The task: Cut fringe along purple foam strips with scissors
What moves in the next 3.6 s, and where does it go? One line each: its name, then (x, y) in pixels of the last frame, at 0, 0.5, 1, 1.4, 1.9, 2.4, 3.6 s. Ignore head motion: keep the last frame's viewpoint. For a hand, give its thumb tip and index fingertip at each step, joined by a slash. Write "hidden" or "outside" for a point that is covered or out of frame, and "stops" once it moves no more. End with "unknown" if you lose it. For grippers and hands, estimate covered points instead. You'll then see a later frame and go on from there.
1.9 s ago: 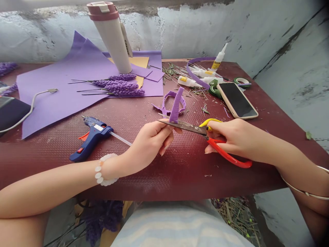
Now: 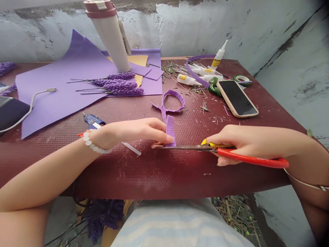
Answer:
red and yellow handled scissors: (213, 149) (215, 149) (215, 153) stops
short purple fringed foam strip: (170, 132) (172, 136) (173, 142) stops
left hand: (177, 141)/(158, 148) (179, 151)/(159, 154) (184, 164)/(157, 160) (181, 170)/(158, 161) (183, 169)/(160, 161) (182, 167)/(163, 161) (183, 165)/(163, 161)
right hand: (208, 167)/(225, 161) (219, 174)/(232, 157) (221, 176)/(233, 159) (222, 176)/(235, 159) (226, 177)/(235, 159) (262, 201)/(230, 159) (227, 177)/(235, 169)

